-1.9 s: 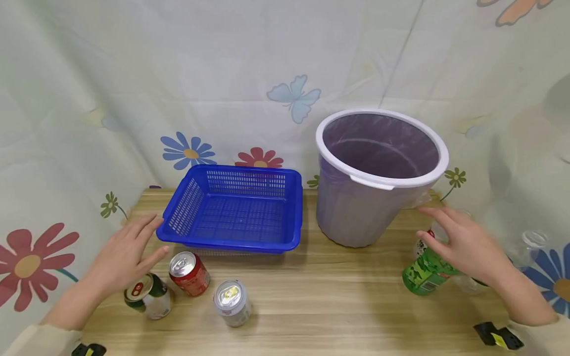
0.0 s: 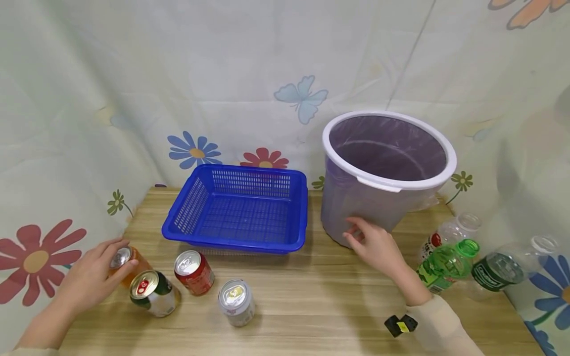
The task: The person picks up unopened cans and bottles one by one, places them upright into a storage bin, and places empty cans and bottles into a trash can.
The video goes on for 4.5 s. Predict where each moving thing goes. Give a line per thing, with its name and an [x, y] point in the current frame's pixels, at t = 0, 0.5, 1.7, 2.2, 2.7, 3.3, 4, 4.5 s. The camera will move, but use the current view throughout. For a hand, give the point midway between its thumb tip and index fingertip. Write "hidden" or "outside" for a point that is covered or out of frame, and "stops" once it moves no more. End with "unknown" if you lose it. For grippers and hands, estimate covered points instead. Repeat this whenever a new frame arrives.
right hand: [347, 226] [333, 223] [310, 213] [307, 208] stops

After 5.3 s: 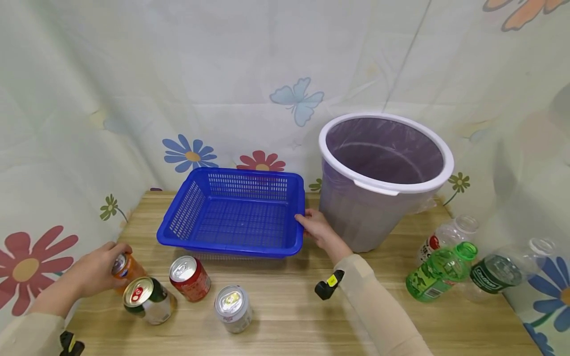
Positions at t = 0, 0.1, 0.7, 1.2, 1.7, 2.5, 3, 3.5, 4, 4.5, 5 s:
orange soda can: [128, 271] [127, 271] [126, 265] [126, 242] [137, 229] [162, 216] [176, 212] [185, 212] [192, 214] [198, 217] [201, 220]
left hand: [141, 266] [140, 266] [135, 256] [135, 234] [147, 223] [173, 211] [190, 208] [196, 206] [204, 207] [208, 210] [212, 213]

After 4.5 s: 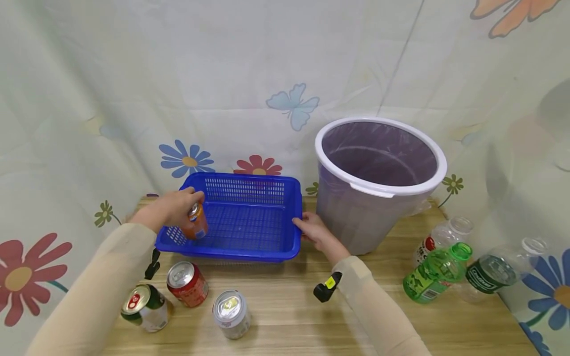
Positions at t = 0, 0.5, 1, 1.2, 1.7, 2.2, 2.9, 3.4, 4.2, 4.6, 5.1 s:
orange soda can: [195, 222] [198, 225] [199, 227] [199, 225] [200, 222] [201, 218] [204, 215] [205, 213] [208, 207] [209, 205] [210, 202]
left hand: [205, 214] [209, 218] [209, 220] [208, 218] [210, 215] [212, 210] [213, 206] [215, 202] [217, 195] [218, 192] [219, 190]

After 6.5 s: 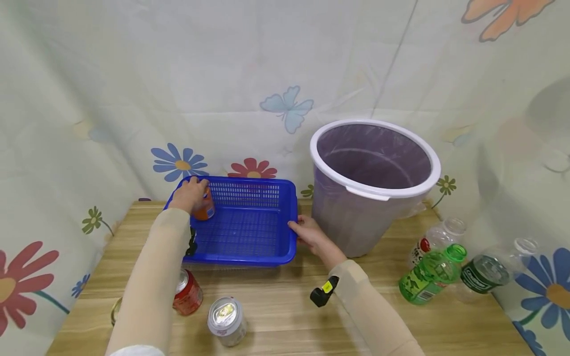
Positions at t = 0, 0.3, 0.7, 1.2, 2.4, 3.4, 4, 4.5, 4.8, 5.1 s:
left hand: [216, 192] [214, 191] [212, 192] [208, 196] [189, 220] [179, 250] [174, 268] [171, 277] [167, 284] [167, 293]

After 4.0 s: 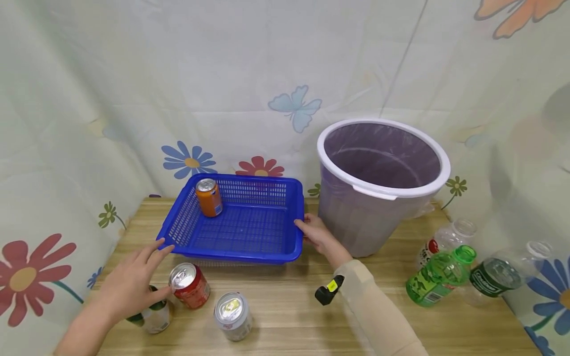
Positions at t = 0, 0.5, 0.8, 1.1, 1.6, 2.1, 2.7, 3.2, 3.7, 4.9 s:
green and white can: [151, 312] [151, 312] [151, 312] [151, 312] [156, 308] [157, 309] [160, 308] [160, 309] [159, 309] [156, 301]
left hand: [183, 263] [179, 272] [176, 279] [175, 287] [173, 294] [169, 298] [169, 300] [169, 301] [170, 302] [165, 294]

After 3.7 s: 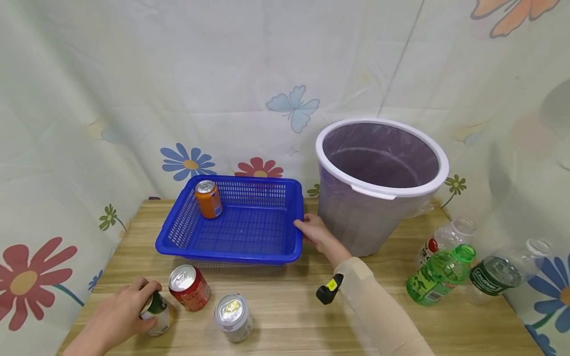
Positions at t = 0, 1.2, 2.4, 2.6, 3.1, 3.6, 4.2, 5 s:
green and white can: [153, 311] [150, 303] [138, 282] [137, 279] [134, 267] [137, 253] [143, 242] [165, 230]
left hand: [170, 303] [165, 296] [151, 275] [150, 272] [147, 262] [148, 249] [154, 237] [176, 226]

